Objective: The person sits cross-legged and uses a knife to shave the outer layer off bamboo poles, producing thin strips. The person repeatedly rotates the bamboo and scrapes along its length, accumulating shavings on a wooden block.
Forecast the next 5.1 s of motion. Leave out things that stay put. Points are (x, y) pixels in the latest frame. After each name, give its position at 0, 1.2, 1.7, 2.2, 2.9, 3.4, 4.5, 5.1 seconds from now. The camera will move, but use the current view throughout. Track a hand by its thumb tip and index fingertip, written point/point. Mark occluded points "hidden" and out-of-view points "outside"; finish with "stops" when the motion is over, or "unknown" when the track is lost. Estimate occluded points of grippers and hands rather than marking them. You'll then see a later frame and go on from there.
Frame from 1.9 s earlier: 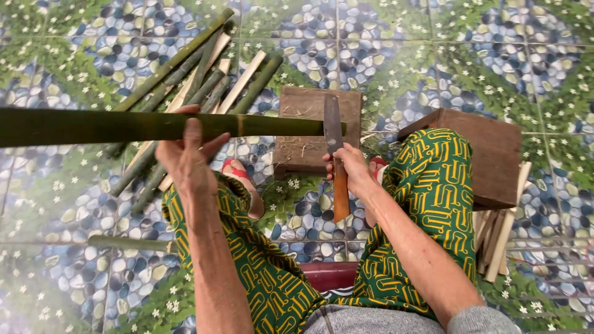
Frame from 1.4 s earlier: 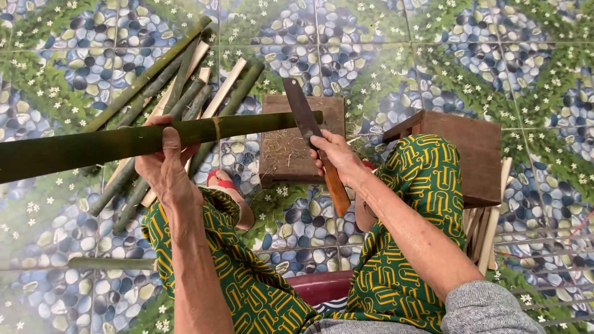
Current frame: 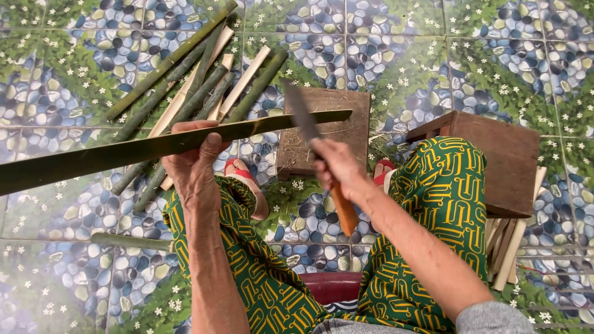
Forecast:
long split bamboo strip: (186, 141) (177, 150) (167, 153) (155, 155) (148, 152) (156, 149) (185, 141) (169, 139)
knife with orange wooden handle: (317, 151) (319, 156) (311, 127) (291, 115) (290, 111) (370, 138) (312, 165) (304, 175)
left hand: (217, 129)/(209, 129) (237, 133)/(227, 133) (240, 136)/(230, 132) (242, 137)/(236, 134) (242, 135)/(233, 132) (237, 132)/(225, 131) (207, 135)/(187, 128) (216, 132)/(193, 126)
right hand: (312, 142)/(312, 155) (313, 141)/(315, 156) (295, 131)/(300, 131) (273, 119)/(272, 119) (277, 134)/(284, 133) (361, 127)/(367, 124) (305, 150)/(303, 162) (295, 159)/(295, 173)

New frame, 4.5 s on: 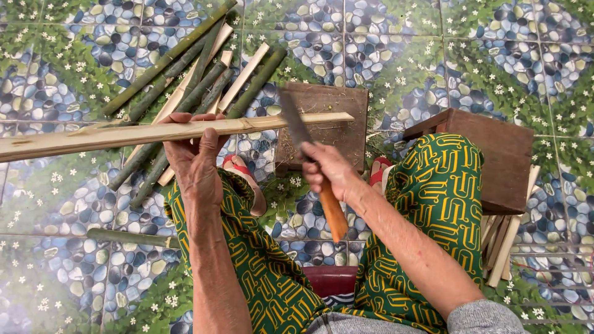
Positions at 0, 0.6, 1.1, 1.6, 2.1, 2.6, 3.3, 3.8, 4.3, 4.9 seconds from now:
long split bamboo strip: (186, 131) (170, 129) (162, 133) (179, 135) (186, 136) (180, 134) (176, 136) (202, 132) (204, 134) (194, 136)
knife with orange wooden handle: (311, 160) (303, 169) (299, 163) (342, 151) (345, 156) (302, 169) (337, 147) (312, 145) (335, 141) (324, 144)
left hand: (208, 125)/(188, 118) (217, 123)/(194, 116) (220, 126)/(201, 119) (226, 128)/(205, 117) (213, 129)/(189, 119) (220, 126)/(195, 117) (234, 128)/(215, 112) (233, 128)/(208, 115) stops
right hand: (305, 144)/(302, 156) (295, 153)/(294, 166) (293, 145)/(289, 158) (337, 135)/(333, 144) (340, 142)/(336, 151) (292, 156)/(295, 171) (332, 130)/(330, 140) (314, 163)/(309, 137) (342, 148)/(339, 134) (332, 156)/(326, 134)

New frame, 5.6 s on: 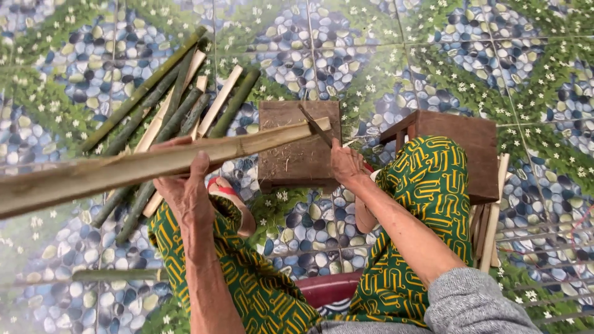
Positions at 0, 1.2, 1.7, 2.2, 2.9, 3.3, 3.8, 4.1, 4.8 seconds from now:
long split bamboo strip: (175, 160) (191, 154) (189, 147) (187, 147) (167, 149) (162, 150) (156, 151) (165, 148) (185, 143)
knife with orange wooden handle: (331, 145) (330, 120) (331, 112) (349, 130) (329, 145) (302, 158) (297, 164) (281, 166) (342, 149)
left hand: (206, 145)/(178, 138) (209, 140)/(186, 136) (208, 139)/(188, 134) (200, 135)/(184, 134) (201, 136)/(190, 137) (202, 136)/(191, 136) (205, 135)/(196, 134) (208, 133)/(195, 133) (208, 138)/(177, 123)
right hand: (334, 159)/(333, 146) (321, 117)/(325, 121) (322, 110)/(326, 107) (345, 120)/(342, 126) (325, 129)/(323, 140) (294, 141)/(295, 153) (291, 145)/(291, 155) (275, 154)/(277, 166) (338, 137)/(334, 143)

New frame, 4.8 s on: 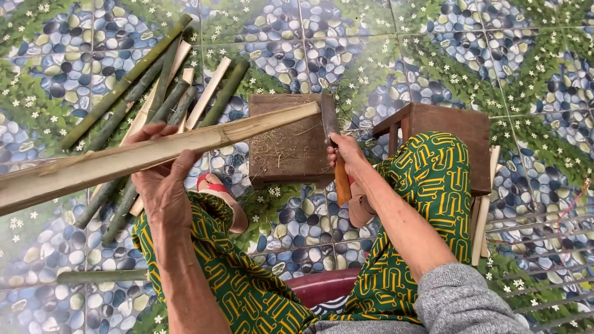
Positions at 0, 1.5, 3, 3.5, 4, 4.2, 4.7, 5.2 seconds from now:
long split bamboo strip: (167, 148) (167, 152) (178, 150) (180, 148) (165, 150) (163, 150) (148, 153) (132, 157)
knife with orange wooden handle: (335, 147) (330, 150) (326, 141) (314, 137) (316, 151) (305, 155) (285, 161) (264, 160)
left hand: (192, 142)/(158, 127) (145, 147)/(129, 160) (176, 145)/(169, 141) (178, 145)/(172, 141) (176, 139)/(167, 137) (176, 140)/(166, 140) (176, 138)/(166, 138) (180, 137)/(174, 137)
right hand: (331, 134)/(327, 140) (325, 136)/(322, 144) (320, 144)/(330, 140) (317, 140)/(313, 127) (309, 137)/(306, 147) (296, 139)/(294, 151) (277, 145)/(275, 160) (252, 147)/(257, 164)

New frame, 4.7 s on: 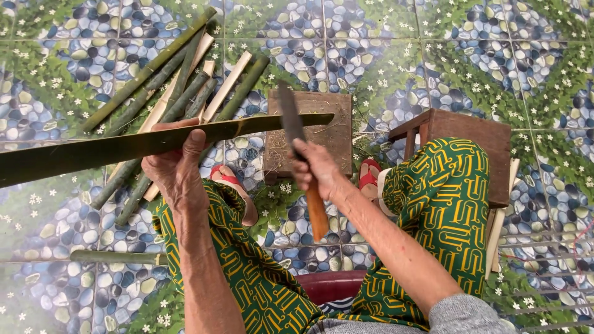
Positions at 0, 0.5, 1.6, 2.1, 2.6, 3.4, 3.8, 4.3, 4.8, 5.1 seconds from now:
long split bamboo strip: (175, 139) (159, 142) (158, 144) (163, 132) (172, 131) (180, 135) (173, 137) (165, 138) (155, 141) (155, 140)
knife with orange wooden handle: (303, 158) (283, 155) (310, 158) (322, 149) (312, 151) (342, 148) (338, 150) (311, 158) (295, 161) (300, 158)
left hand: (202, 126)/(192, 126) (206, 125)/(200, 125) (224, 130)/(219, 126) (212, 124)/(207, 107) (201, 122)/(182, 118) (186, 125)/(169, 127) stops
right hand: (296, 141)/(292, 156) (273, 141)/(275, 158) (299, 140)/(300, 158) (313, 131)/(310, 143) (308, 133)/(302, 150) (337, 131)/(333, 141) (331, 135)/(327, 146) (301, 143)/(302, 157) (286, 143)/(284, 159) (292, 139)/(290, 153)

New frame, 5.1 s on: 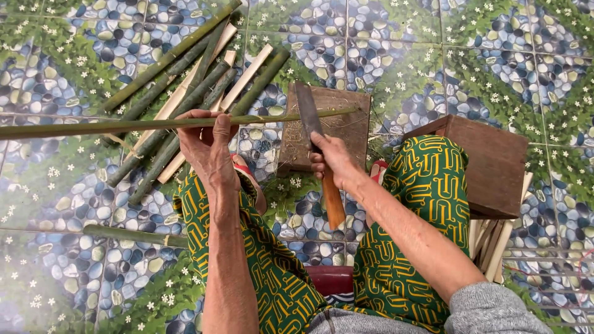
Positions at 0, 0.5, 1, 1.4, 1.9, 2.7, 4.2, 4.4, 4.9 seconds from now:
long split bamboo strip: (190, 122) (187, 122) (192, 120) (191, 122) (191, 121) (213, 122) (207, 132) (209, 132) (203, 134)
knife with orange wooden handle: (319, 153) (287, 168) (308, 163) (360, 135) (370, 136) (334, 138) (318, 145) (307, 153) (353, 141)
left hand: (222, 110)/(206, 113) (226, 108)/(209, 111) (220, 110)/(203, 106) (203, 107)/(190, 114) (191, 114)/(190, 115) (194, 115)/(193, 113) (221, 120)/(206, 125) (222, 119)/(207, 126) (226, 120)/(211, 126)
right hand: (314, 134)/(310, 148) (275, 153)/(281, 169) (299, 153)/(301, 168) (354, 125)/(349, 125) (365, 125)/(361, 123) (334, 143)/(333, 124) (315, 153)/(310, 132) (310, 161)/(304, 142) (348, 146)/(348, 136)

